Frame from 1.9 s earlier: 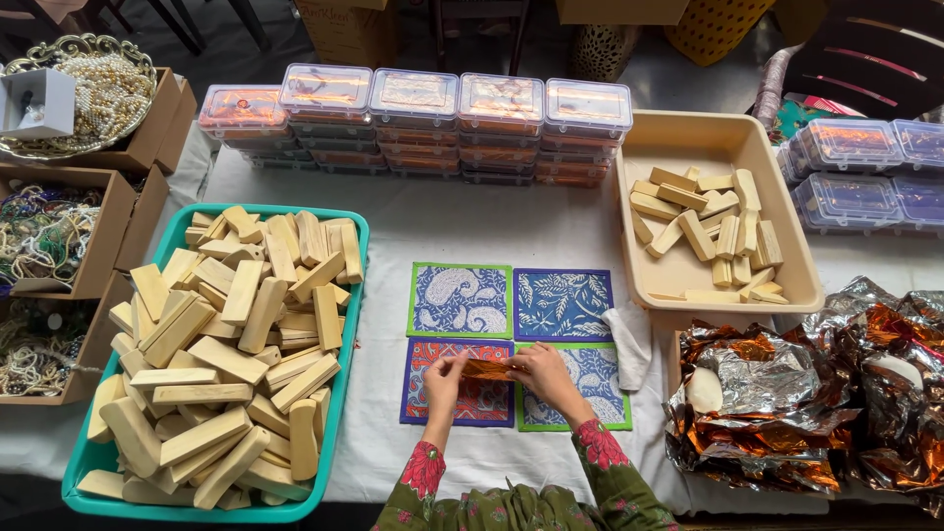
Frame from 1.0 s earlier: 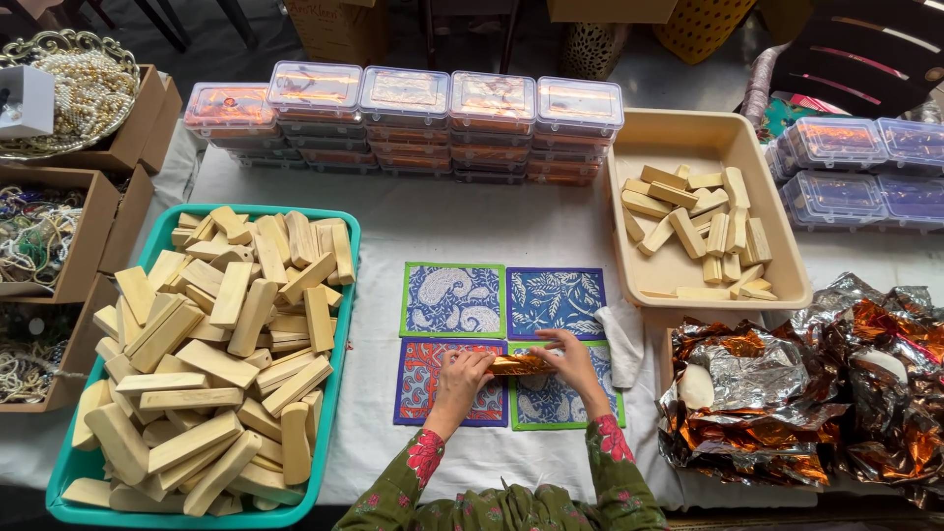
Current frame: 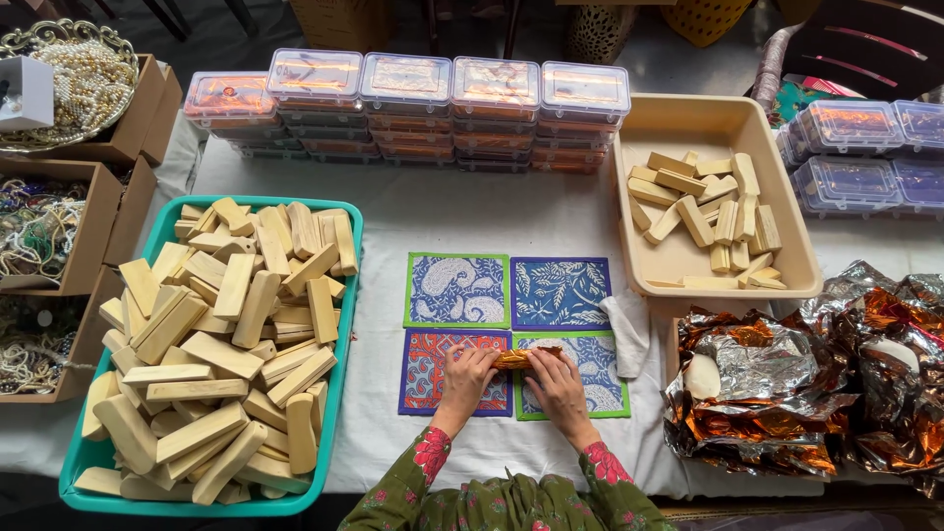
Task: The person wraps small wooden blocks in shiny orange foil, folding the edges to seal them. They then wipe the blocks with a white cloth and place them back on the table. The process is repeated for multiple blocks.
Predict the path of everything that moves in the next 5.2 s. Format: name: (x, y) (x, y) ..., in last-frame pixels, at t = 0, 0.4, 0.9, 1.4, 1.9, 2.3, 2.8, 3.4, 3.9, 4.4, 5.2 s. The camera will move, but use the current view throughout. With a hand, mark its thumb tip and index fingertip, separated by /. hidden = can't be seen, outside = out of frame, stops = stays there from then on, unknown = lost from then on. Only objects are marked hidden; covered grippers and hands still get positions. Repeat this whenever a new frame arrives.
orange foil-wrapped block: (513, 358) (514, 353) (511, 348) (507, 344) (499, 326) (438, 272) (428, 262) (420, 263) stops
left hand: (494, 371)/(497, 352) (497, 369)/(497, 344) (493, 362)/(495, 332) (491, 361)/(486, 332) (484, 342)/(472, 320) (432, 287)/(413, 284) (414, 277)/(406, 283) (410, 277)/(380, 271) (517, 383)/(493, 336) (535, 419)/(533, 374) (518, 415)/(511, 366)
right hand: (528, 380)/(532, 352) (528, 371)/(527, 342) (530, 359)/(525, 329) (527, 356)/(527, 325) (515, 357)/(538, 304) (509, 357)/(533, 305) (508, 359)/(528, 311) (509, 360)/(525, 319) (519, 361)/(523, 328) (602, 345)/(619, 317) (602, 339)/(612, 319)

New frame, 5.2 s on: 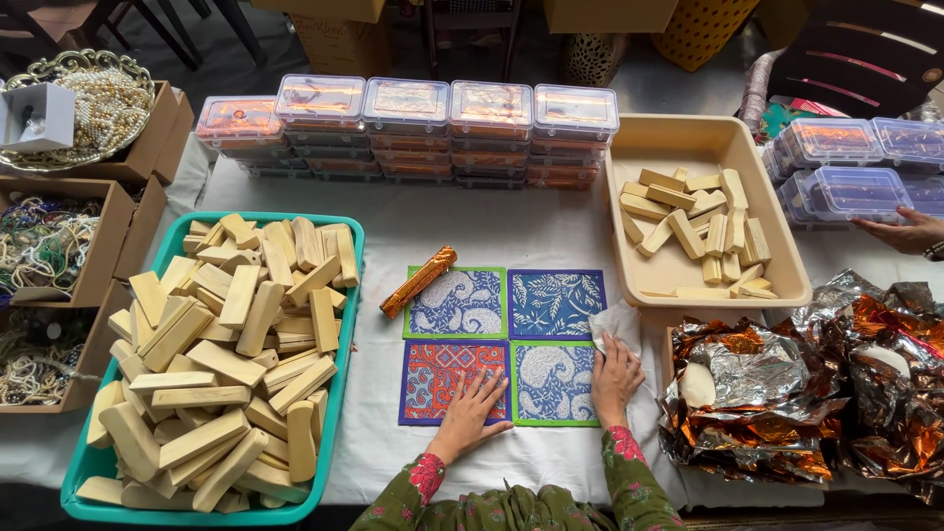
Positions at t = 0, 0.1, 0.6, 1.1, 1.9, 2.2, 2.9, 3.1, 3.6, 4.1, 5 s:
white cloth: (617, 329) (614, 328) (515, 358) (511, 355) (510, 354) (510, 354) (510, 354) (510, 354) (510, 354) (510, 354) (519, 335)
pale wooden block: (715, 235) (715, 235) (715, 235) (715, 235) (715, 235) (715, 235) (715, 235) (713, 241) (710, 230) (702, 249) (556, 312)
pale wooden block: hidden hidden hidden hidden hidden hidden hidden hidden hidden (719, 240) (571, 308)
left hand: (514, 426)/(506, 378) (513, 415)/(505, 379) (503, 357)/(502, 349) (502, 357)/(468, 328) (531, 388)/(520, 349) (528, 378)/(518, 340) (521, 379)/(509, 342) (521, 376)/(508, 339) (523, 377)/(509, 341) (522, 377)/(509, 339) (526, 358)/(520, 355)
right hand: (597, 351)/(607, 331) (596, 350)/(600, 335) (544, 347)/(535, 340) (534, 363)/(553, 333) (676, 306)/(690, 290) (714, 269)/(732, 254) (715, 261)/(734, 247) (717, 277)/(733, 255) (694, 258)/(723, 261) (694, 277)/(718, 279) (561, 335)/(556, 343)

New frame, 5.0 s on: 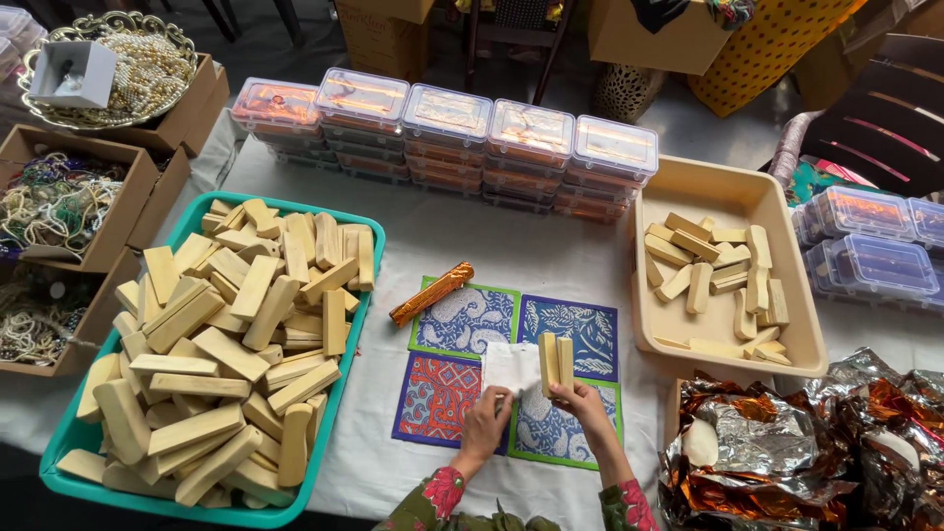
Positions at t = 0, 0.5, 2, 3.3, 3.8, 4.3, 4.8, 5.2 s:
white cloth: (510, 369) (441, 393) (571, 410) (500, 407) (539, 401) (517, 403) (509, 420) (545, 377)
pale wooden block: (549, 363) (524, 403) (499, 398) (502, 382) (512, 415) (508, 396) (487, 405) (529, 429)
pale wooden block: (565, 363) (522, 384) hidden (490, 390) stops
left hand: (516, 403)/(510, 398) (410, 404)/(414, 402) (481, 392)/(499, 370) (496, 419)/(480, 378) (495, 405)/(502, 393) (520, 445)/(483, 390) (497, 426)/(459, 377) (524, 443)/(521, 428)
right hand: (554, 382)/(548, 387) (529, 419)/(541, 389) (604, 415)/(580, 392) (510, 397)/(503, 381) (551, 388)/(538, 387) (529, 399)/(523, 381) (511, 409)/(504, 396) (556, 383)/(550, 372)

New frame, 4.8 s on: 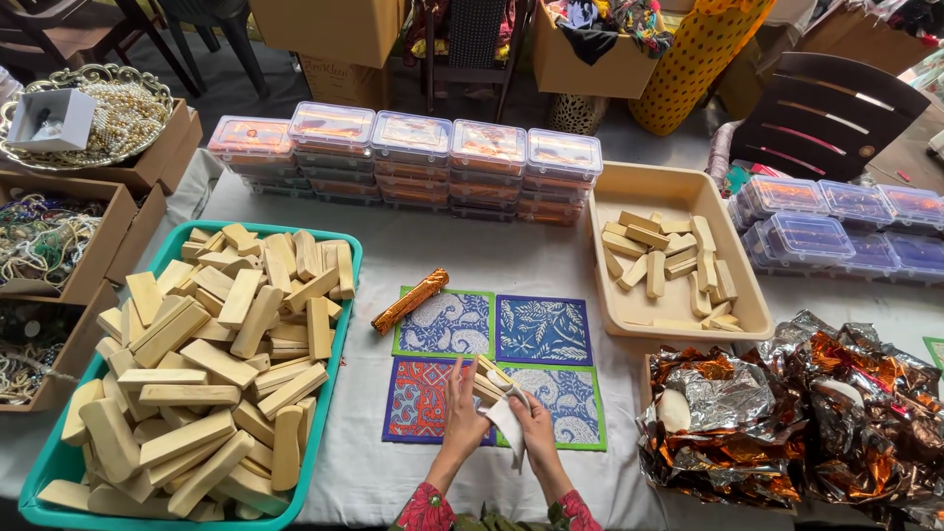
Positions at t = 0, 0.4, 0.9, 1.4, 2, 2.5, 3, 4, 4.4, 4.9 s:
white cloth: (507, 422) (542, 381) (514, 404) (532, 407) (534, 389) (542, 403) (532, 408) (539, 388) (512, 409) (535, 397)
pale wooden block: (491, 391) (533, 409) (515, 373) (507, 394) (522, 386) (520, 380) (526, 401) (533, 402) (503, 371) (518, 398)
left hand: (501, 407)/(466, 358) (528, 421)/(524, 410) (512, 405)/(490, 366) (507, 410)/(504, 386) (534, 418)/(521, 385) (504, 381)/(498, 359) (534, 424)/(521, 382) (542, 445)/(526, 383) (516, 413)/(461, 367) (501, 397)/(498, 382)
right hand: (513, 399)/(506, 389) (554, 376)/(548, 368) (519, 393)/(518, 379) (547, 383)/(531, 384) (544, 378)/(519, 374) (547, 385)/(532, 386) (541, 392)/(521, 390) (554, 389)/(530, 382) (516, 395)/(509, 384) (544, 390)/(534, 388)

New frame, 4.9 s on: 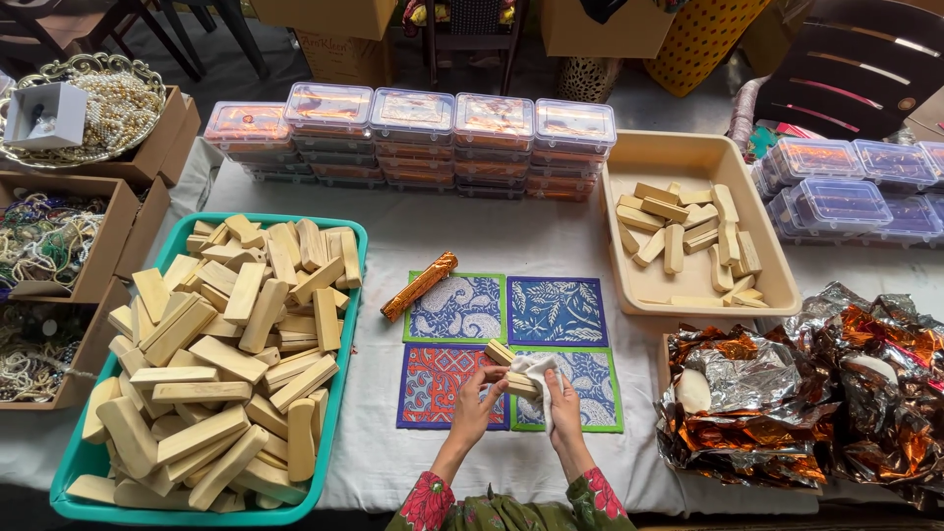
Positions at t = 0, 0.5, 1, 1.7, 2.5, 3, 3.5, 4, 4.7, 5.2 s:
white cloth: (541, 378) (537, 370) (540, 375) (565, 365) (564, 377) (549, 370) (543, 378) (488, 378) (482, 382) (530, 385)
pale wooden block: (522, 385) (536, 389) (530, 377) (526, 347) stops
pale wooden block: (500, 353) (500, 353) (500, 353) (500, 361) (486, 369) (486, 369) (486, 369) hidden hidden (488, 386)
left hand: (506, 381)/(503, 365) (540, 416)/(511, 365) (530, 389)/(502, 346) (490, 376)/(478, 362) (554, 375)/(537, 348) (578, 406)/(564, 384) (561, 396)/(566, 387) (453, 387)/(441, 374) (454, 388)/(452, 371) (477, 393)/(473, 370)
right hand: (551, 371)/(540, 368) (549, 378)/(532, 371) (542, 377)/(537, 369) (613, 362)/(572, 348) (578, 373)/(542, 357) (574, 389)/(553, 375) (579, 381)/(549, 374) (497, 374)/(501, 347) (486, 383)/(480, 364) (563, 361)/(544, 343)

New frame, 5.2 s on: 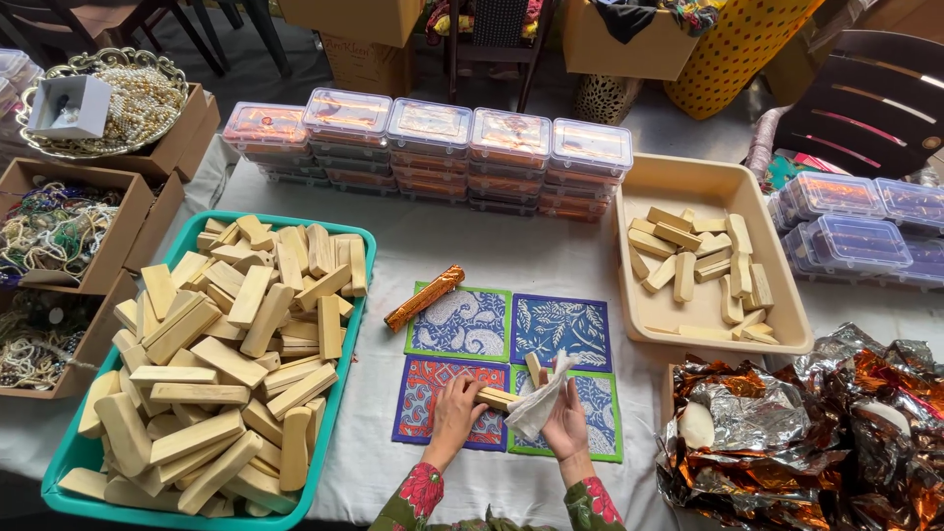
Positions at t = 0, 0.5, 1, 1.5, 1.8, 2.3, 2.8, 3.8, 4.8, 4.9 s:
white cloth: (540, 401) (547, 404) (553, 401) (539, 387) (526, 393) (561, 380) (522, 398) (523, 397) (534, 411) (538, 408)
pale wooden block: (499, 400) (474, 362) (533, 372) (534, 377) (513, 353) (556, 404) (503, 367) (501, 376) (531, 375) (529, 378)
left hand: (486, 405)/(484, 382) (472, 379)/(456, 377) (525, 396)/(510, 382) (531, 412)/(532, 399) (512, 400)/(500, 356) (545, 427)/(549, 409) (516, 402)/(491, 349) (524, 409)/(492, 348) (535, 410)/(500, 350) (533, 400)/(502, 344)
right hand: (575, 379)/(556, 360) (576, 420)/(567, 411) (564, 375)/(535, 355) (555, 365)/(527, 361) (528, 374)/(517, 370) (575, 364)/(560, 364) (524, 384)/(515, 383) (525, 385)/(515, 382) (548, 380)/(531, 374) (549, 380)/(534, 376)

